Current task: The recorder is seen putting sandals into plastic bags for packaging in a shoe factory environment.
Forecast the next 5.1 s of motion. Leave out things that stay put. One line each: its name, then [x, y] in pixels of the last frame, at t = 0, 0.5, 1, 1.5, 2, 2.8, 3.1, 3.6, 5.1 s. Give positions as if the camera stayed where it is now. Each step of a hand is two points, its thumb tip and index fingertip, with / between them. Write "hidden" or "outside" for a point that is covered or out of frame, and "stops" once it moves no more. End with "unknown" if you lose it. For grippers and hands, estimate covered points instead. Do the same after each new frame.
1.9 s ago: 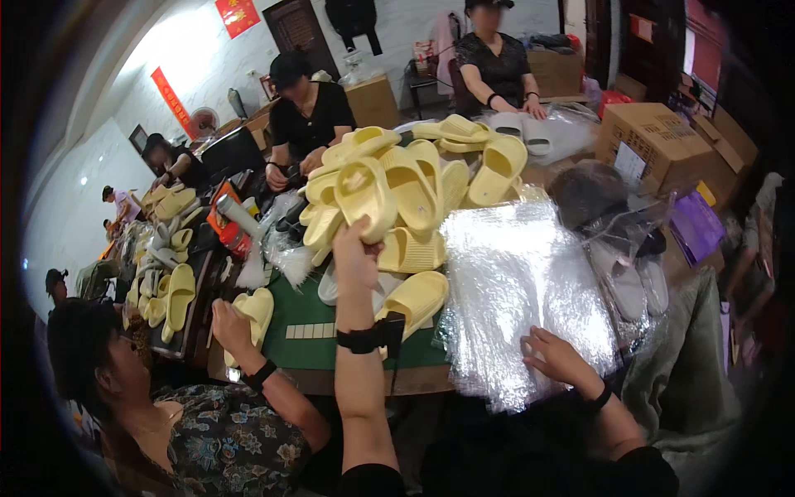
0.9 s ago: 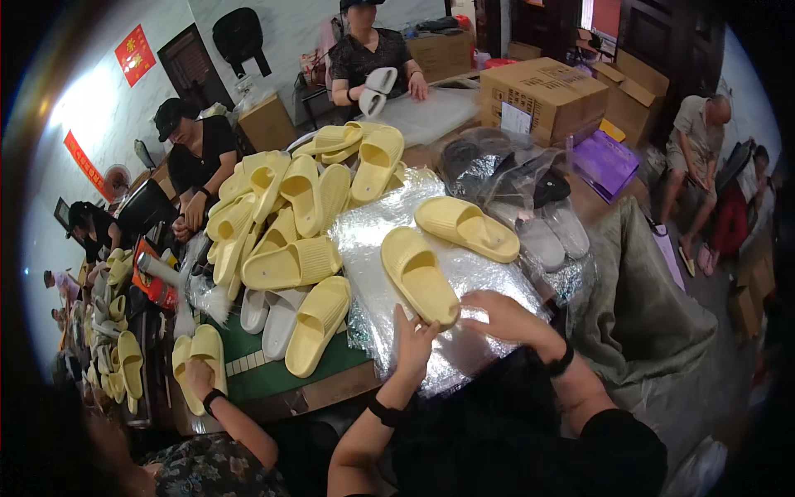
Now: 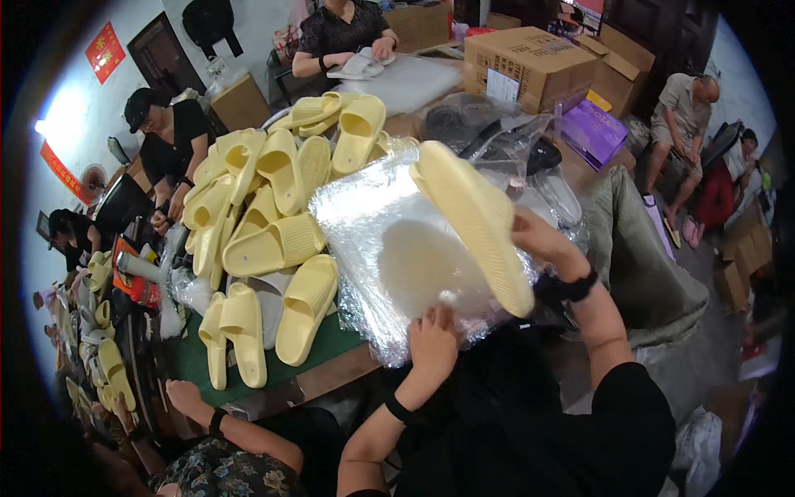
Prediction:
pair of yellow sandals: [475, 226] [508, 328] [509, 313] [422, 236] [481, 265] [660, 302] [645, 306] [621, 294] hidden
green woven sack: [636, 261] [636, 261] [636, 261] [636, 261] [636, 261] [618, 287] [616, 281] [618, 279] [636, 277]
clear plastic bag: [404, 255] [422, 251] [419, 256] [438, 248] [485, 263] [672, 306] [658, 308] [629, 297] hidden
left hand: [459, 332]/[449, 310] [446, 311]/[439, 284] [451, 308]/[446, 285] [502, 336]/[515, 314] [505, 317]/[511, 287] [568, 343]/[567, 340] [564, 352]/[563, 352] [565, 351]/[568, 350] [555, 345]/[561, 339]
right hand: [493, 239]/[477, 216] [526, 346]/[513, 331] [514, 332]/[511, 313] [420, 256]/[415, 241] [494, 308]/[547, 260] [696, 316]/[691, 318] [687, 318]/[684, 322] [670, 294]/[671, 288] [502, 174]/[472, 117]

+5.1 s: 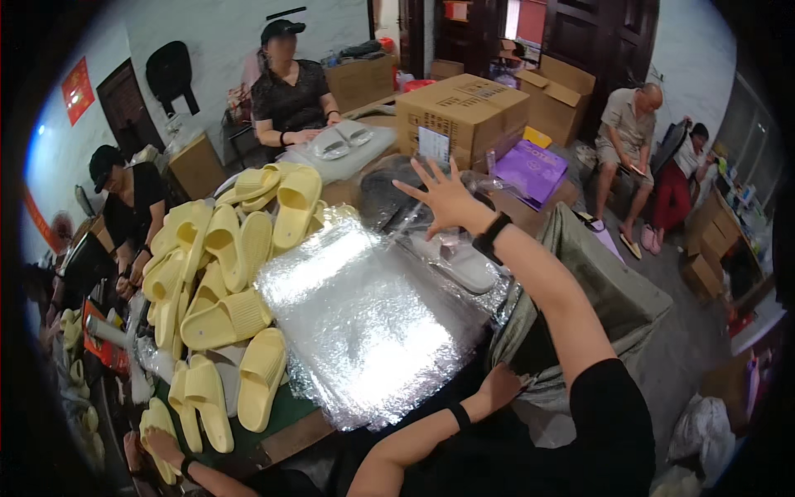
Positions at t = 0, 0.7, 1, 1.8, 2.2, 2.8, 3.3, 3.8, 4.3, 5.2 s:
bagged black sandals: [407, 195] [403, 172] [473, 136] [566, 345] hidden hidden hidden hidden hidden hidden
bagged white sandals: [460, 261] [460, 261] [460, 261] [460, 261] [464, 239] [571, 331] hidden hidden hidden hidden
green woven sack: [590, 304] [590, 299] [569, 324] [583, 309] [590, 307] [581, 298] [584, 306] [577, 309] stops
left hand: [516, 386]/[522, 378] [511, 379]/[523, 372] [512, 380]/[518, 378] [525, 390]/[557, 388] [517, 388]/[526, 386] [519, 386]/[542, 379] [512, 393]/[540, 382] [383, 401]/[378, 374] [350, 401]/[334, 379] [347, 371]/[320, 351]
right hand: [433, 234]/[396, 183] [428, 169]/[426, 161] [552, 147]/[558, 136] [600, 315]/[610, 291] [477, 283]/[481, 269] [657, 286]/[649, 285] [558, 323]/[557, 305] [411, 346]/[408, 327] [425, 299]/[442, 270] [424, 294]/[428, 265]

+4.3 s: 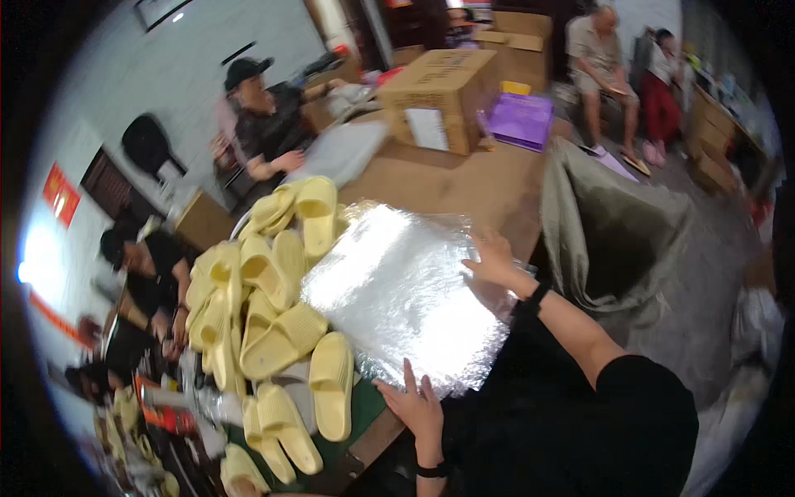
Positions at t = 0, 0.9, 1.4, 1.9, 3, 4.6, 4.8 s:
pair of yellow sandals: hidden [233, 383] [233, 383] [233, 422] [418, 308] [430, 291] [437, 289]
stack of clear plastic bags: [410, 298] [407, 294] [405, 292] [402, 282] stops
left hand: [423, 380]/[402, 363] [412, 352]/[382, 340] [392, 365]/[358, 359] [274, 421]/[245, 431] [450, 340]/[448, 316] [452, 365]/[444, 344] [457, 369]/[456, 352]
right hand: [465, 263]/[473, 232] [463, 259]/[459, 231] [441, 342]/[427, 322] [442, 342]/[427, 321] [440, 343]/[431, 327] [416, 306]/[424, 287] [432, 290]/[444, 281]

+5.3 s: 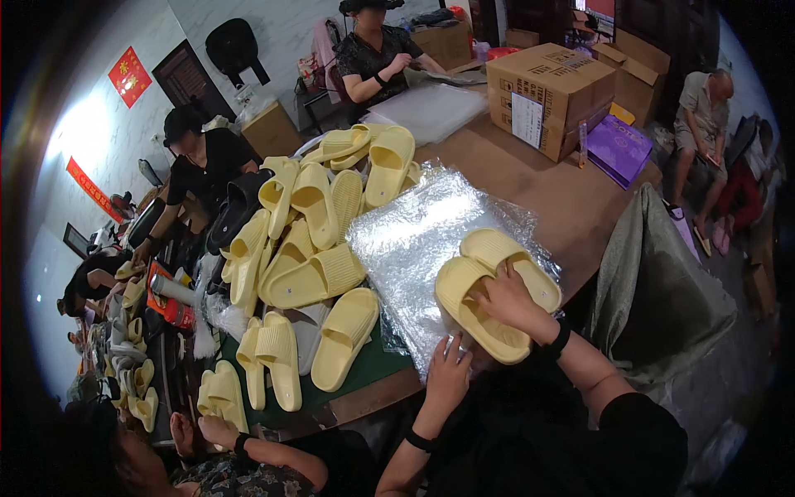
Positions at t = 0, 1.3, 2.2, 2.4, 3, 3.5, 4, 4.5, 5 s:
pair of yellow sandals: [497, 292] [528, 360] [528, 327] [516, 320] [470, 271] [473, 275] [492, 288] [508, 279] [539, 207]
clear plastic bag: [445, 261] [449, 262] [458, 267] [459, 269] [468, 274] [472, 278] [491, 288] [513, 283] [550, 218]
left hand: [465, 366]/[469, 351] [462, 345]/[455, 320] [460, 332]/[463, 313] [494, 348]/[508, 327] [528, 374]/[545, 355] [515, 355]/[526, 332] [537, 370]/[542, 356] [472, 337]/[456, 320] [462, 341]/[459, 330]
right hand: [474, 296]/[485, 282] [555, 374]/[532, 358] [527, 343]/[527, 335] [519, 336]/[520, 325] [471, 287]/[465, 272] [527, 392]/[507, 389] [544, 326]/[518, 327] [541, 320]/[529, 311] [561, 240]/[557, 237]

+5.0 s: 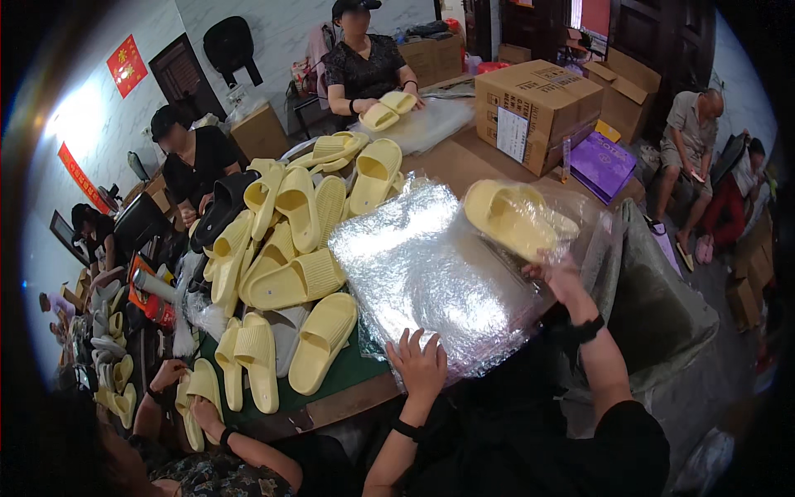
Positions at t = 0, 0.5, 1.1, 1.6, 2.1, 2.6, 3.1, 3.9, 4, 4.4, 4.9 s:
pair of yellow sandals: [247, 362] [247, 362] [247, 362] [249, 359] [250, 358] [250, 328] [462, 291] [449, 283] stops
left hand: [440, 350]/[437, 338] [442, 350]/[439, 339] [385, 350]/[371, 333] [258, 364]/[247, 359] [255, 359]/[247, 356] [276, 362]/[250, 349] [466, 313]/[444, 287] [455, 369]/[454, 354] stops
right hand: [540, 252]/[536, 249] [479, 325]/[488, 294] [453, 338]/[448, 316] unknown

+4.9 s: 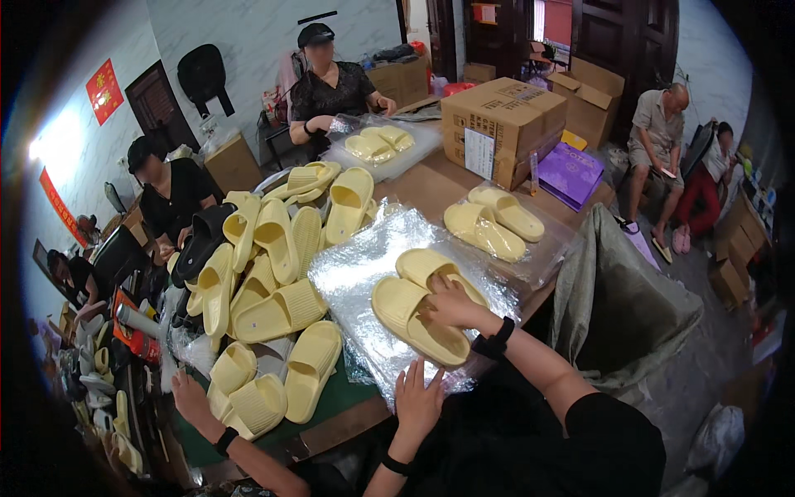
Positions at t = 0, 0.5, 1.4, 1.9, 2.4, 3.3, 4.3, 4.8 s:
pair of yellow sandals: [429, 304] [450, 335] [494, 396] [481, 355] [462, 331] [441, 316] [432, 288] [432, 288]
clear plastic bag: [407, 298] [407, 298] [413, 290] [409, 290] [424, 302] [424, 306] [429, 298] [428, 295]
left hand: [441, 387]/[441, 369] [443, 388]/[435, 370] [414, 366]/[413, 353] [422, 364]/[423, 350] [463, 373]/[472, 360] [427, 378]/[422, 349] [434, 379]/[432, 351] [441, 369]/[450, 344]
right hand: [423, 315]/[425, 304] [466, 345]/[448, 322] [511, 406]/[478, 385] [491, 370]/[485, 355] [473, 353]/[472, 336] [474, 377]/[454, 345] [473, 359]/[470, 332] [471, 400]/[456, 407]

